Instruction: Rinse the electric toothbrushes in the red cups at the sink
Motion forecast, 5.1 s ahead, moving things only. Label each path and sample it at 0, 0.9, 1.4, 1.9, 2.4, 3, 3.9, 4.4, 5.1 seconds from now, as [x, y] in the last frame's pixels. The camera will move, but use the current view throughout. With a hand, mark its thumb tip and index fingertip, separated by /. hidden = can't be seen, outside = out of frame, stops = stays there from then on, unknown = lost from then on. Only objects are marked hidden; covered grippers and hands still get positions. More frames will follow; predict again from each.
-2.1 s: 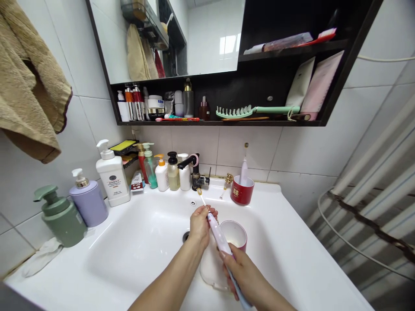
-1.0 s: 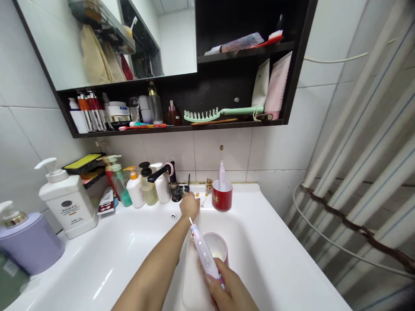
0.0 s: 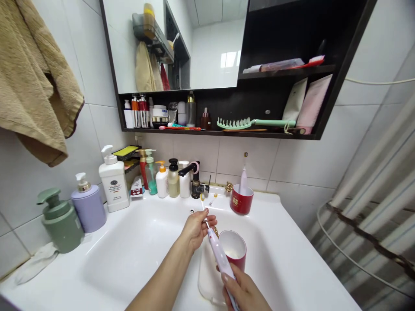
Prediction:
pink-blue electric toothbrush with cartoon print: [222, 262] [227, 265] [229, 263] [226, 263] [237, 238] [239, 235] [275, 194] [267, 193] [267, 193]
pink-blue electric toothbrush: [243, 182] [243, 182] [243, 182] [243, 182] [243, 182] [243, 182] [243, 182] [240, 192] [228, 230]
red cup with gold ornament: [233, 251] [233, 251] [233, 251] [233, 251] [233, 251] [240, 265] [276, 218] [280, 210] [274, 213]
red cup with gold ornament: [241, 200] [241, 200] [241, 200] [241, 200] [241, 200] [241, 200] [241, 200] [238, 211] [226, 255]
white toothbrush head with yellowish bristles: [203, 202] [206, 203] [211, 204] [211, 202] [244, 179] [233, 196] [272, 166] [257, 168] [257, 168]
white toothbrush head with yellowish bristles: [245, 159] [245, 159] [245, 159] [245, 159] [245, 159] [245, 159] [245, 159] [243, 165] [228, 195]
left hand: [209, 210]/[207, 214] [216, 211]/[215, 217] [221, 214]/[221, 222] [219, 214]/[221, 220] [224, 219]/[225, 220] [237, 267]/[244, 267] [277, 213]/[281, 211] [240, 216]/[241, 214] [224, 259]/[228, 258]
right hand: [222, 269]/[215, 270] [222, 269]/[223, 278] [225, 265]/[220, 266] [223, 260]/[220, 267] [236, 230]/[230, 229] [241, 234]/[236, 232] [282, 197]/[281, 195] [266, 205]/[265, 195] [227, 231]/[225, 227]

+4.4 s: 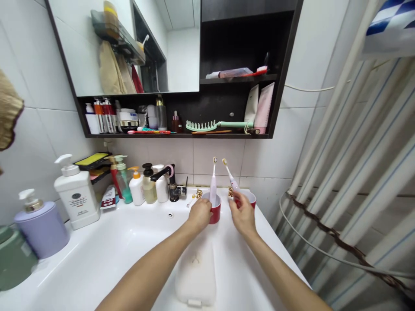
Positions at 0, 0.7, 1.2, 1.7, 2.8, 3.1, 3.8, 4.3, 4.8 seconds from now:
pink-blue electric toothbrush: [213, 191] [201, 230] [202, 258] [197, 264] [191, 265] [195, 252] [198, 252] [190, 265] [195, 263]
red cup with gold ornament: [212, 209] [197, 256] [198, 245] stops
white toothbrush head with yellowish bristles: [215, 165] [199, 196] [183, 200] [180, 205] [168, 200] [193, 198] [183, 202] [173, 207] [179, 207]
left hand: [211, 214]/[212, 212] [195, 259]/[199, 256] [187, 214]/[191, 214] [185, 217]/[184, 218] [177, 212]/[180, 212] [198, 206]/[198, 207] unknown
right hand: [231, 201]/[231, 192] [197, 231]/[196, 227] [193, 249]/[190, 236] [189, 254]/[184, 246] [187, 263]/[185, 253] [189, 256]/[190, 245] [193, 254]/[192, 242] [184, 264]/[182, 255] [188, 259]/[186, 249]

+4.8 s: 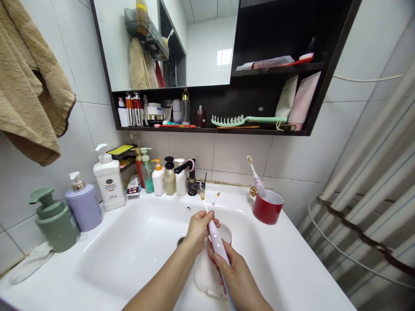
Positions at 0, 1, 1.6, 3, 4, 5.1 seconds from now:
pink-blue electric toothbrush with cartoon print: [260, 187] [260, 187] [260, 187] [270, 184] [286, 186] [223, 236]
pink-blue electric toothbrush: [221, 256] [219, 259] [218, 219] [236, 179] stops
red cup with gold ornament: [267, 206] [267, 206] [267, 206] [267, 207] hidden [225, 259]
red cup with gold ornament: [222, 238] [222, 238] [220, 252] [238, 197] [235, 196] [235, 196]
white toothbrush head with yellowish bristles: [251, 164] [251, 164] [251, 164] [273, 161] [289, 164] [220, 194]
white toothbrush head with yellowish bristles: [204, 200] [206, 194] [218, 183] [236, 156] stops
left hand: [214, 211]/[213, 216] [211, 204]/[214, 211] [214, 251]/[219, 243] [236, 199]/[240, 193] [232, 173]/[250, 200] [225, 214]/[224, 210]
right hand: [215, 251]/[211, 241] [216, 243]/[212, 252] [215, 214]/[215, 216] [266, 181]/[268, 179] [277, 181]/[263, 206] [227, 257]/[229, 261]

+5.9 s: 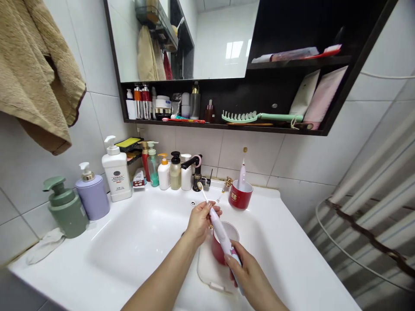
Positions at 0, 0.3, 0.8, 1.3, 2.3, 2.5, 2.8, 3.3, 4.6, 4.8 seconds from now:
pink-blue electric toothbrush with cartoon print: [226, 244] [226, 246] [219, 245] [230, 237] [226, 244] [221, 248] [220, 247] [221, 247] [223, 249] [230, 248]
white toothbrush head with yellowish bristles: [202, 191] [202, 192] [198, 194] [215, 188] [205, 190] [197, 193] [198, 193] [203, 193] [209, 190] [224, 186]
left hand: [213, 204]/[215, 204] [210, 203]/[211, 205] [203, 202]/[205, 204] [216, 197]/[213, 197] [210, 198]/[208, 201] [205, 198]/[202, 201] [207, 198]/[203, 202] [211, 200]/[210, 206] [218, 200]/[218, 206] [221, 204]/[223, 206]
right hand: [226, 250]/[221, 241] [224, 251]/[222, 254] [221, 253]/[217, 256] [231, 248]/[225, 243] [227, 254]/[220, 247] [222, 257]/[217, 249] [221, 255]/[215, 249] [221, 255]/[215, 255] [221, 252]/[218, 257] [228, 234]/[224, 242]

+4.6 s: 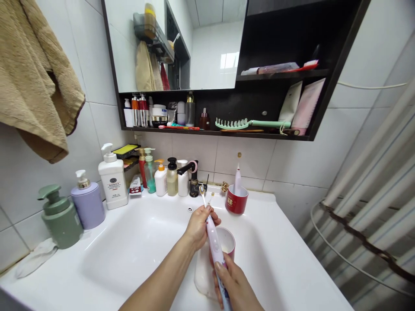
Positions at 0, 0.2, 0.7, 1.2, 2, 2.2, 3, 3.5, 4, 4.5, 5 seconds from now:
pink-blue electric toothbrush with cartoon print: [217, 255] [225, 254] [225, 229] [265, 214] [269, 192] stops
pink-blue electric toothbrush: [237, 181] [237, 181] [237, 181] [237, 181] [237, 181] [235, 199] [241, 242] [224, 255] [222, 256] [217, 262] [227, 245]
red cup with gold ornament: [224, 246] [224, 246] [225, 259] [268, 242] [266, 211] stops
red cup with gold ornament: [236, 200] [236, 200] [236, 200] [236, 200] [240, 203] [234, 219] [223, 241] stops
white toothbrush head with yellowish bristles: [203, 195] [217, 191] [226, 191] [273, 177] [274, 166] stops
white toothbrush head with yellowish bristles: [239, 159] [239, 159] [239, 159] [239, 159] [239, 159] [238, 171] [224, 182] [205, 202] [203, 203] [192, 199] [214, 195]
left hand: [212, 205]/[212, 211] [215, 209]/[218, 211] [219, 261]/[225, 259] [265, 242]/[269, 241] [238, 203]/[243, 203] [232, 222]/[238, 222] [215, 218]/[217, 215] [212, 215]/[212, 215] [210, 214]/[210, 216] [203, 212]/[203, 212] [229, 205]/[228, 201]
right hand: [215, 258]/[213, 264] [222, 240]/[219, 248] [222, 225]/[222, 231] [262, 209]/[260, 217] [271, 189]/[270, 187] [245, 199]/[247, 195] [233, 226]/[230, 222] [219, 250]/[214, 241] [216, 250]/[211, 247] [217, 258]/[213, 256] [225, 247]/[220, 240]

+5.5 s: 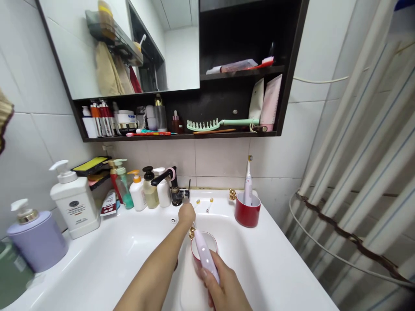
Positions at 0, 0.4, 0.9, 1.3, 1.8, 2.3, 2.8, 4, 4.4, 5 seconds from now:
pink-blue electric toothbrush: [207, 259] [195, 281] [197, 281] [200, 282] [197, 286] [193, 292] [200, 233] [223, 183] [220, 185] [220, 185]
red cup with gold ornament: [205, 250] [205, 250] [205, 250] [205, 250] [205, 250] [205, 250] [206, 265] [223, 198] [219, 205] [219, 205]
white toothbrush head with yellowish bristles: [197, 203] [176, 211] [179, 215] [184, 217] [184, 217] [182, 215] [203, 188] [223, 160] [220, 162] [220, 162]
left hand: [196, 211]/[194, 210] [184, 220]/[182, 224] [190, 224]/[188, 228] [195, 229]/[195, 234] [195, 228]/[196, 235] [193, 225]/[195, 231] [199, 265]/[206, 250] [221, 201]/[227, 201] [211, 205]/[198, 183] [200, 187]/[221, 217]
right hand: [201, 267]/[199, 257] [193, 283]/[190, 272] [194, 281]/[191, 268] [196, 277]/[192, 267] [193, 274]/[192, 278] [192, 271]/[190, 279] [198, 223]/[200, 227] [223, 202]/[228, 191] [225, 208]/[234, 189] [249, 192]/[234, 214]

